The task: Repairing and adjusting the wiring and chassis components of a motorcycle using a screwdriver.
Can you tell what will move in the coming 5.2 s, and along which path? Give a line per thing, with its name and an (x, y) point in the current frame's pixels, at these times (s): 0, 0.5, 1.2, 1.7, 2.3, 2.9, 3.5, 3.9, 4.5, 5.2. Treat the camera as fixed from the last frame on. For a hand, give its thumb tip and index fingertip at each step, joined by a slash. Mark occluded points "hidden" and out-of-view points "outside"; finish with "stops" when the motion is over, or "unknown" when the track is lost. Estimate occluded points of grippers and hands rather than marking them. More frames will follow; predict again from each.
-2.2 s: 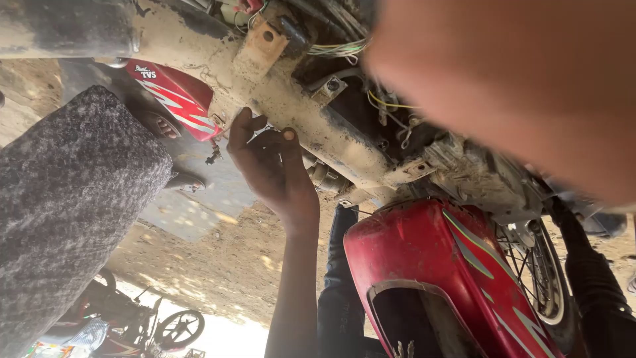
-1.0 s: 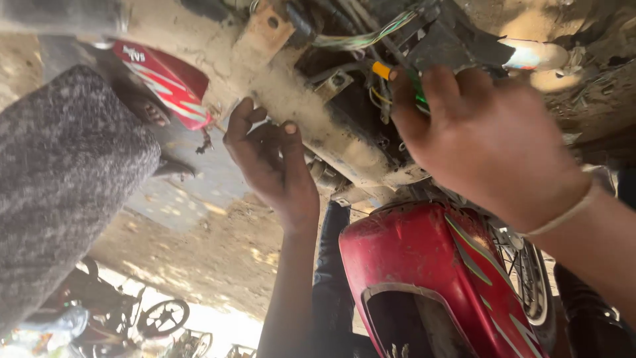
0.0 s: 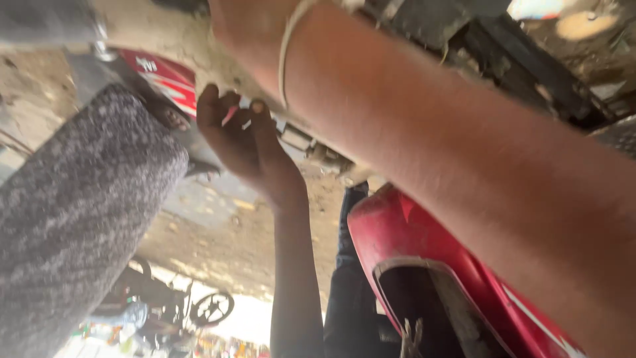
green and yellow screwdriver: hidden hidden hidden hidden (320, 29) (342, 61) (367, 66) (359, 70) (362, 59) (367, 68)
left hand: (254, 109)/(208, 89) (237, 103)/(196, 85) (233, 109)/(192, 92) (230, 108)/(189, 94) (222, 103)/(178, 86) (220, 97)/(178, 82) (222, 96)/(179, 80) (220, 94)/(179, 80) (222, 93)/(183, 78) (226, 92)/(186, 76)
right hand: (251, 31)/(259, 20) (308, 57)/(309, 47) (327, 34)/(318, 18) (365, 31)/(369, 24) (391, 62)/(388, 49) (387, 94)/(369, 69) (414, 105)/(392, 83) (401, 103)/(382, 82) (404, 78)/(384, 61) (407, 96)/(385, 70)

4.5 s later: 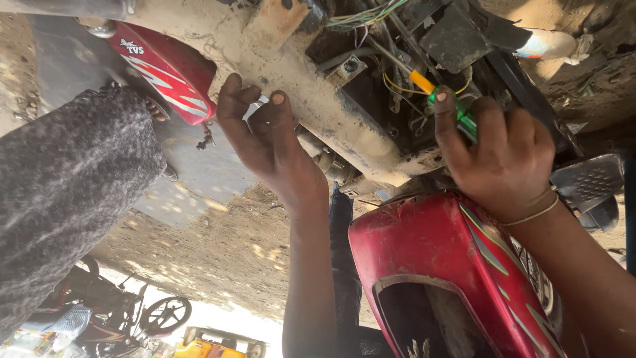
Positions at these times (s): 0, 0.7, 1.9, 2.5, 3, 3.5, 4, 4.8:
green and yellow screwdriver: (422, 83) (427, 92) (383, 38) (379, 42) (380, 42) (387, 62) (385, 61) (385, 35)
right hand: (461, 105)/(447, 87) (463, 123)/(448, 96) (428, 78)/(400, 41) (413, 85)/(396, 41) (407, 87)/(411, 45) (410, 102)/(413, 56) (426, 109)/(397, 76) (400, 53)/(377, 24)

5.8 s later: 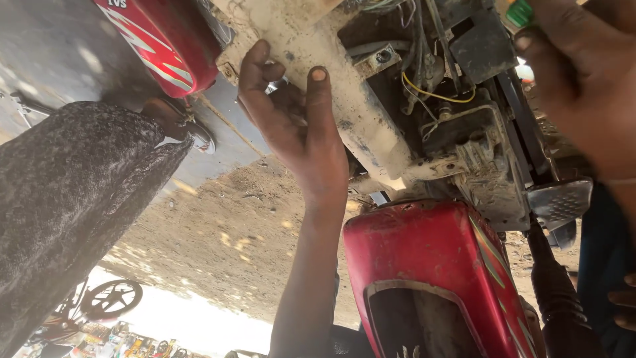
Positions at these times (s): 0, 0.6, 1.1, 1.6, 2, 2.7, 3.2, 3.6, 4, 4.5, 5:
green and yellow screwdriver: (515, 8) (518, 68) (537, 57) (554, 90) outside (510, 64) (537, 99) (461, 148) (439, 174) (416, 147) (387, 159)
left hand: (319, 72)/(267, 54) (321, 76)/(273, 59) (316, 79)/(269, 59) (315, 74)/(265, 48) (313, 83)/(259, 57) (309, 75)/(249, 44) (282, 68)/(227, 41) (215, 94)/(203, 68) (228, 88)/(217, 71) (235, 86)/(222, 71) (232, 92)/(217, 76)
right hand: (523, 48)/outside (546, 115)/(531, 85) (554, 112)/(556, 67) (578, 141)/(599, 93) (630, 146)/outside (529, 117)/(550, 63) (622, 128)/outside (500, 220)/(504, 160) (470, 223)/(462, 187) (451, 203)/(441, 158) (434, 213)/(411, 172)

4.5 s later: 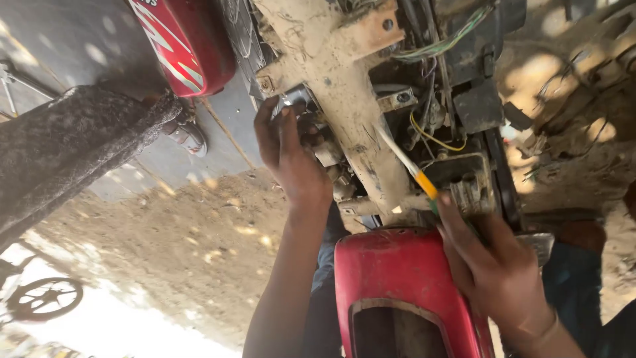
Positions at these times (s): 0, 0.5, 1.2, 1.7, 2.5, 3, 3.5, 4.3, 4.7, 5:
green and yellow screwdriver: (425, 185) (401, 191) (427, 202) (416, 189) (402, 162) (423, 172) (440, 159) (427, 137) (422, 134) (411, 131)
left hand: (284, 111)/(273, 96) (282, 116)/(268, 99) (291, 118)/(276, 100) (296, 111)/(282, 94) (302, 110)/(285, 94) (302, 105)/(283, 90) (302, 109)/(282, 93) (306, 110)/(284, 93) stops
right hand: (447, 234)/(446, 197) (434, 240)/(423, 204) (443, 245)/(441, 214) (436, 230)/(433, 199) (420, 203)/(410, 171) (445, 211)/(454, 181) (462, 201)/(470, 167) (450, 179)/(454, 145) (442, 183)/(441, 146) (426, 183)/(427, 141)

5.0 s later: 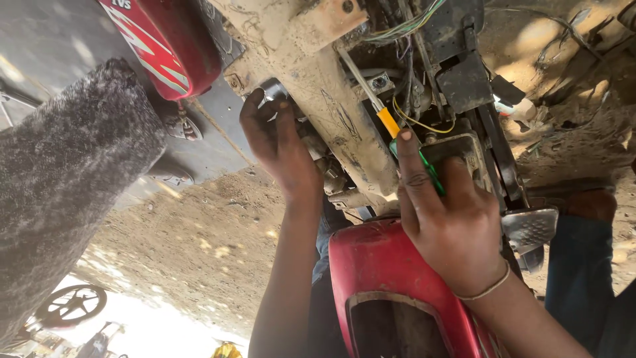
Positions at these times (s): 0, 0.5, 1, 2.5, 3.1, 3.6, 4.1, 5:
green and yellow screwdriver: (389, 123) (385, 120) (362, 68) (413, 123) (407, 121) (397, 114) (401, 118) (396, 119)
right hand: (409, 177)/(404, 134) (404, 178)/(400, 132) (386, 143)/(384, 87) (435, 163)/(440, 128) (432, 168)/(429, 133) (419, 172)/(415, 125) (416, 181)/(416, 132) (416, 176)/(410, 135)

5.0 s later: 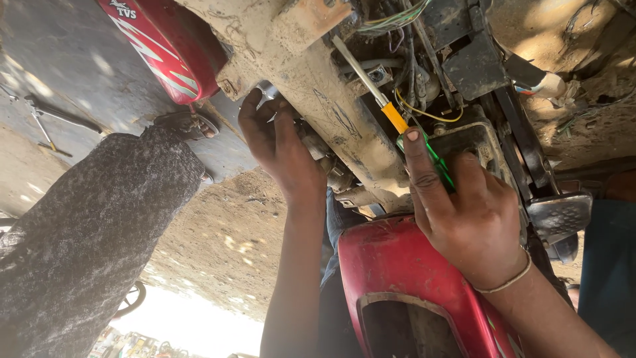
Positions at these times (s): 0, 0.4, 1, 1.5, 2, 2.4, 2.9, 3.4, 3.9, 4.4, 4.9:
green and yellow screwdriver: (395, 118) (388, 113) (381, 95) (426, 81) (403, 128) (404, 125) (403, 125) (398, 124) (392, 127) (392, 123) (378, 110)
right hand: (421, 177)/(409, 135) (419, 174)/(403, 126) (423, 156)/(401, 105) (447, 138)/(452, 97) (438, 171)/(425, 139) (433, 173)/(424, 136) (429, 171)/(420, 137) (426, 173)/(412, 135) (419, 178)/(406, 140) (414, 169)/(412, 128) (402, 162)/(397, 118)

